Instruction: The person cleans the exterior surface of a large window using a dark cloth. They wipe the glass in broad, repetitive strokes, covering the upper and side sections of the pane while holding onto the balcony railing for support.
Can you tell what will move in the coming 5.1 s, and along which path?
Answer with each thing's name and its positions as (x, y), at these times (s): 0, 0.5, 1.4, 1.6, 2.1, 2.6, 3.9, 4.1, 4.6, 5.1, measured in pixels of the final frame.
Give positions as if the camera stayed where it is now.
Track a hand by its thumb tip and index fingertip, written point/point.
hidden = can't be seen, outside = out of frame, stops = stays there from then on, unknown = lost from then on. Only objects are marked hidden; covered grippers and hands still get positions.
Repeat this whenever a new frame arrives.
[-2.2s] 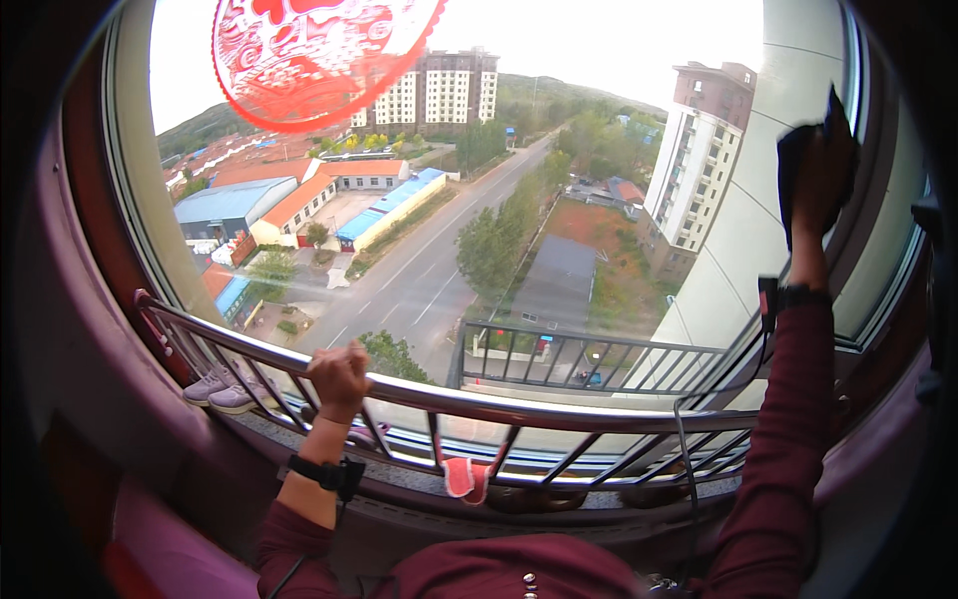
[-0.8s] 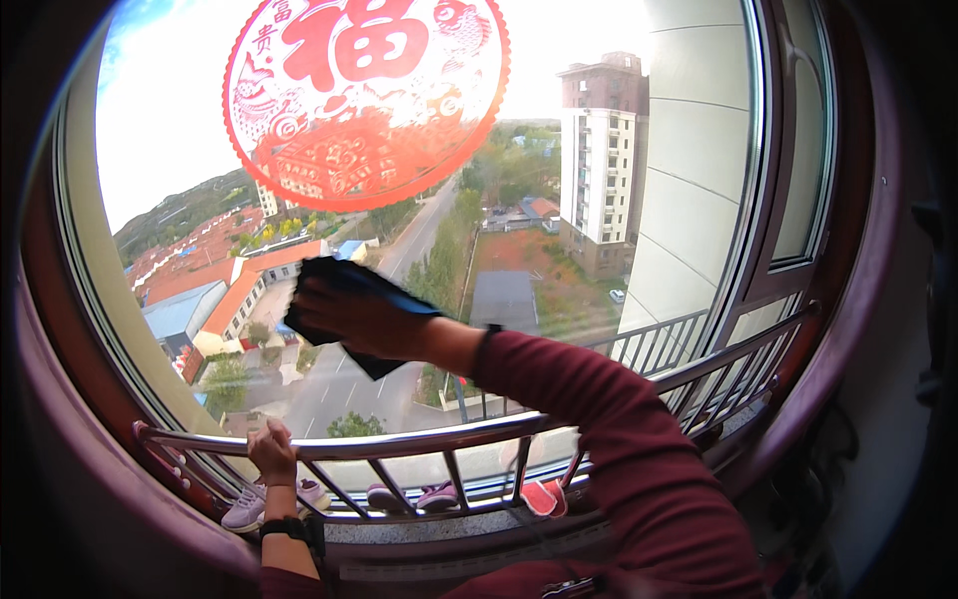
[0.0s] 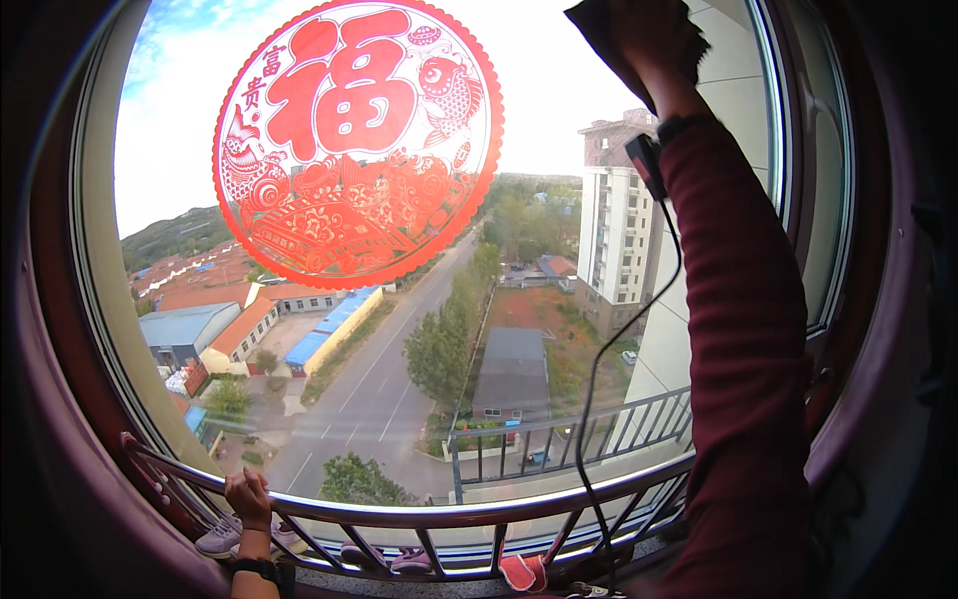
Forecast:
dark blue cleaning cloth: (636, 37) (561, 123) (700, 299) (584, 266) (737, 191) (732, 278) (477, 309) (459, 338) (732, 287) (619, 176)
right hand: (619, 6)/outside (512, 124)/(498, 73) (714, 260)/(731, 257) (574, 239)/(599, 198) (731, 154)/(748, 136) (740, 232)/(757, 238) (459, 298)/(488, 250) (426, 343)/(424, 290) (736, 254)/(755, 240) (596, 143)/(642, 113)

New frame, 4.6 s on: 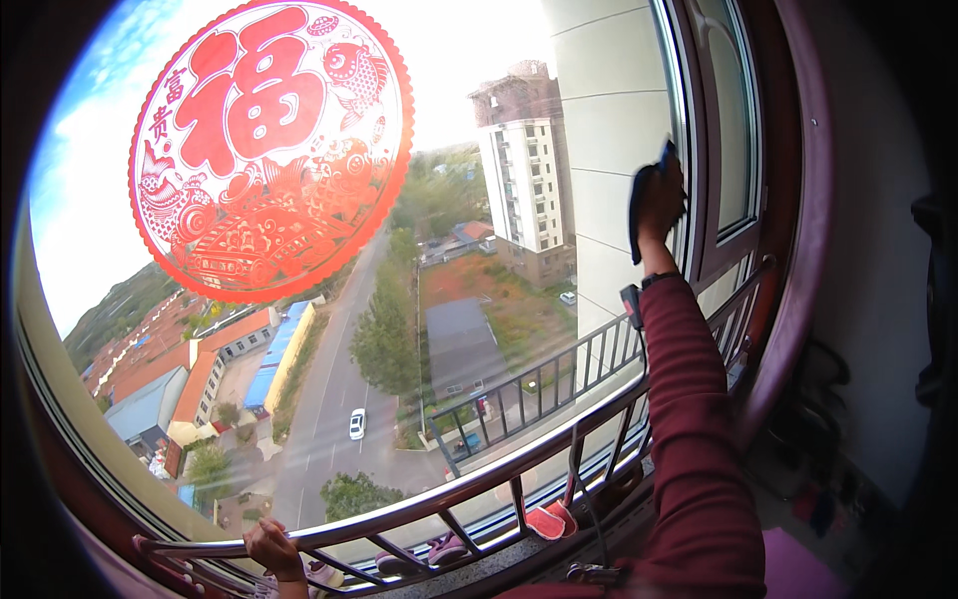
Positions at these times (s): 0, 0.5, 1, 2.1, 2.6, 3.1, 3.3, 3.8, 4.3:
dark blue cleaning cloth: (656, 199) (526, 120) (394, 344) (384, 344) (162, 309) (92, 188) (120, 298) (406, 447) (116, 336)
left hand: (267, 520)/(278, 532) (269, 520)/(282, 533) (280, 512)/(290, 530) (302, 510)/(310, 527) (306, 510)/(312, 527) (310, 511)/(315, 527) (309, 511)/(314, 527) (305, 508)/(311, 528) (307, 510)/(307, 522)
right hand: (652, 168)/(667, 152) (498, 95)/(538, 59) (364, 367)/(349, 317) (351, 328)/(382, 279) (148, 333)/(115, 301) (64, 197)/(58, 182) (116, 338)/(89, 318) (401, 465)/(380, 478) (119, 363)/(98, 362)

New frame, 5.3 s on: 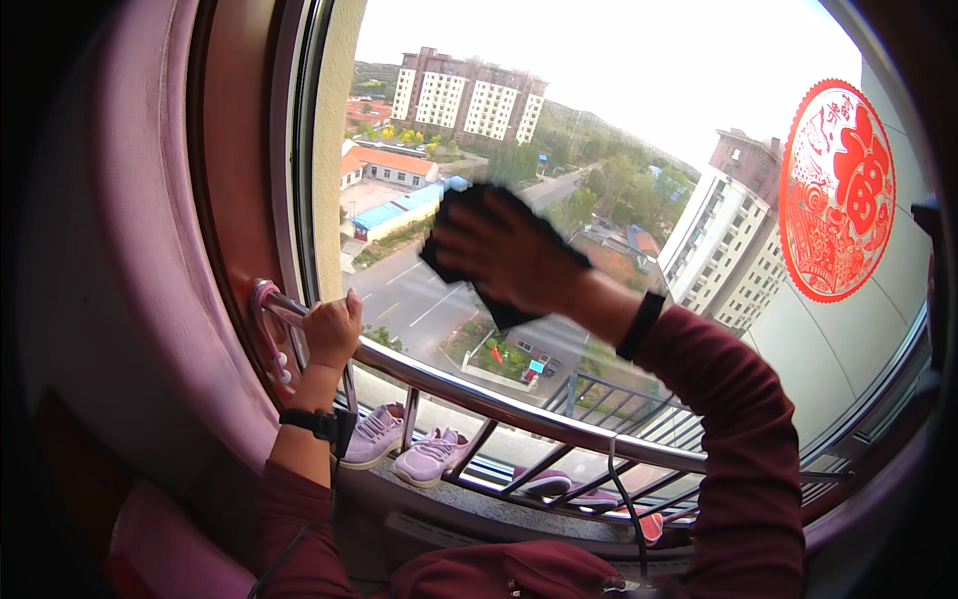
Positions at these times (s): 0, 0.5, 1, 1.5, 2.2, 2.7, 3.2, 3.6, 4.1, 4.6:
dark blue cleaning cloth: (498, 252) (541, 352) outside outside (443, 324) (360, 151) outside outside (376, 43) (387, 13)
left hand: (355, 291)/(347, 316) (358, 291)/(352, 316) (359, 295)/(358, 320) (363, 298)/(360, 323) (368, 296)/(366, 319) (370, 300)/(368, 324) (372, 303)/(368, 327) (374, 305)/(369, 327) (369, 305)/(368, 326) (363, 304)/(361, 324)
right hand: (482, 287)/(445, 253) (527, 371)/(493, 367) outside outside (427, 350)/(408, 340) (347, 179)/(319, 173) unknown

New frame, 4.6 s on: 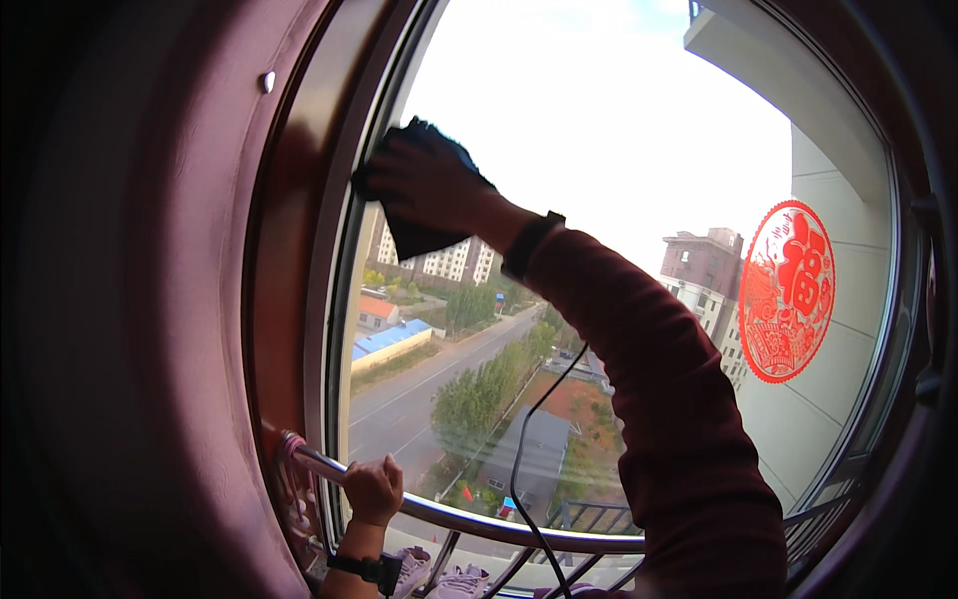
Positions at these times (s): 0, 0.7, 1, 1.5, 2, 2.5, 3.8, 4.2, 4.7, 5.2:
dark blue cleaning cloth: (421, 187) (782, 157) (758, 144) (551, 130) (732, 180) (666, 416) (720, 414) (798, 430) (676, 428) (829, 384)
left hand: (392, 459)/(388, 477) (380, 457)/(378, 476) (380, 452)/(377, 472) (379, 453)/(376, 470) (385, 453)/(379, 471) (382, 450)/(375, 468) (358, 443)/(350, 460) (388, 450)/(378, 454) (566, 508)/(540, 527) (553, 506)/(529, 525)
right hand: (396, 210)/(377, 188) (763, 121)/(775, 117) (740, 108)/(764, 104) (517, 123)/(528, 83) (710, 156)/(729, 127) (639, 426)/(637, 390) (693, 418)/(714, 378) (796, 409)/(818, 399) (654, 438)/(662, 405) (824, 363)/(839, 348)

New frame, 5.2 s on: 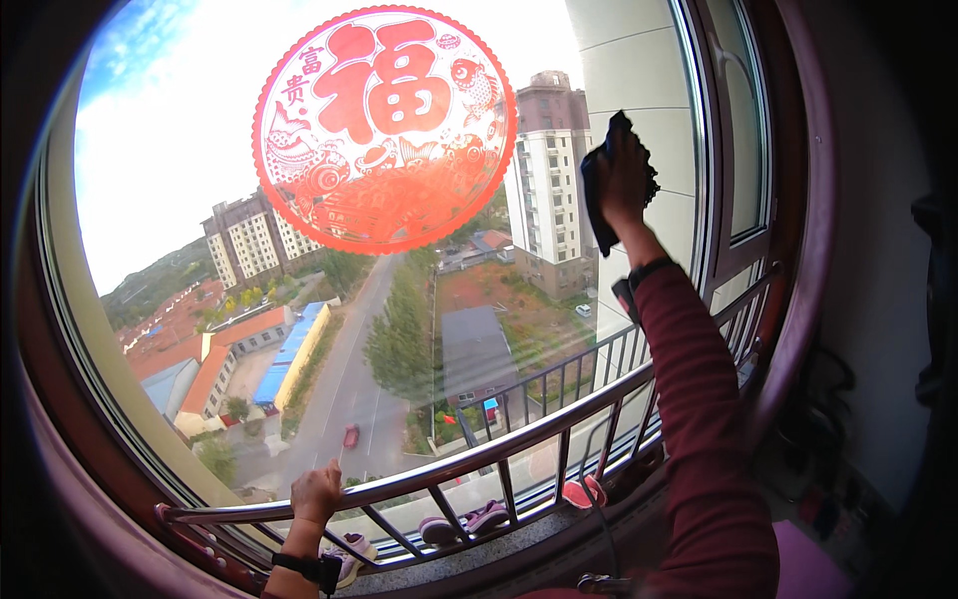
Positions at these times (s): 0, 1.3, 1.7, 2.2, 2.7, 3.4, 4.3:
dark blue cleaning cloth: (617, 180) (624, 56) (624, 105) (559, 134) (675, 68) (591, 134) (667, 133)
left hand: (334, 463)/(335, 486) (384, 451)/(388, 471) (374, 457)/(383, 480) (376, 457)/(385, 479) (371, 461)/(381, 483) (364, 461)/(374, 484) (364, 458)/(373, 483)
right hand: (592, 158)/(610, 130) (592, 37)/(598, 14) (601, 105)/(599, 78) (545, 162)/(521, 141) (658, 42)/(665, 28) (578, 143)/(569, 112) (649, 121)/(655, 98)

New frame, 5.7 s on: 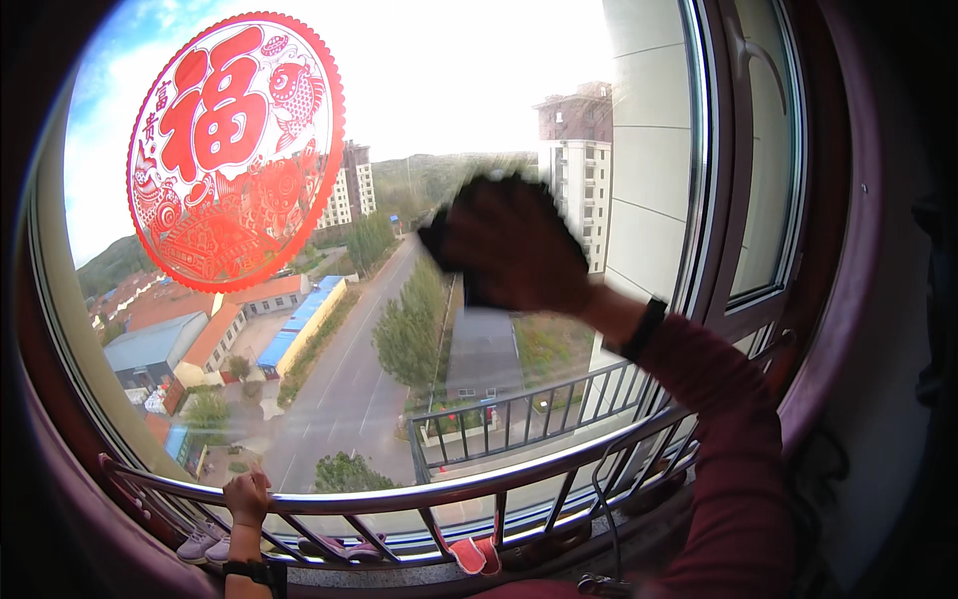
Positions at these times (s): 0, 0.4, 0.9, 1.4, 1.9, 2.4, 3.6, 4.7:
dark blue cleaning cloth: (503, 243) (427, 108) (483, 303) outside (556, 286) (605, 24) (666, 23) (647, 361)
left hand: (257, 466)/(266, 488) (263, 465)/(272, 489) (268, 465)/(277, 490) (310, 471)/(307, 479) (500, 440)/(488, 456) (503, 443)/(489, 467) (495, 444)/(485, 468) (491, 439)/(479, 465)
right hand: (499, 227)/(477, 191) (397, 137)/(361, 107) (477, 322)/(436, 305) outside (550, 318)/(520, 297) (592, 41)/(574, 8) outside (648, 378)/(630, 370)

